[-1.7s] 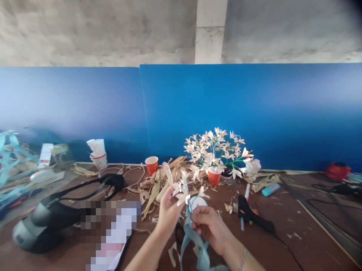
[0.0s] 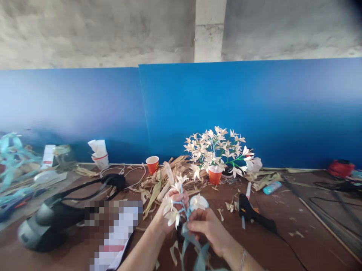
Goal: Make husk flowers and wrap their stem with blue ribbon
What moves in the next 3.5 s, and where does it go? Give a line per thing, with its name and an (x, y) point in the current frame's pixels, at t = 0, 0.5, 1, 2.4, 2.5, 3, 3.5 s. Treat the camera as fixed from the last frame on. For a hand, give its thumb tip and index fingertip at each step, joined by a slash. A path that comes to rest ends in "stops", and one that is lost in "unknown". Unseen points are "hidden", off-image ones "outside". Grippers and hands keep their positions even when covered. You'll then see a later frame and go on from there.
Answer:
husk flower sprig with blue ribbon stem: (187, 215) (187, 215) (189, 210) (193, 206) stops
right hand: (186, 226)/(189, 225) (186, 226)/(189, 226) (190, 215)/(193, 219) (192, 209)/(195, 214) (192, 208)/(195, 214) (195, 206)/(196, 213) (195, 205)/(197, 212)

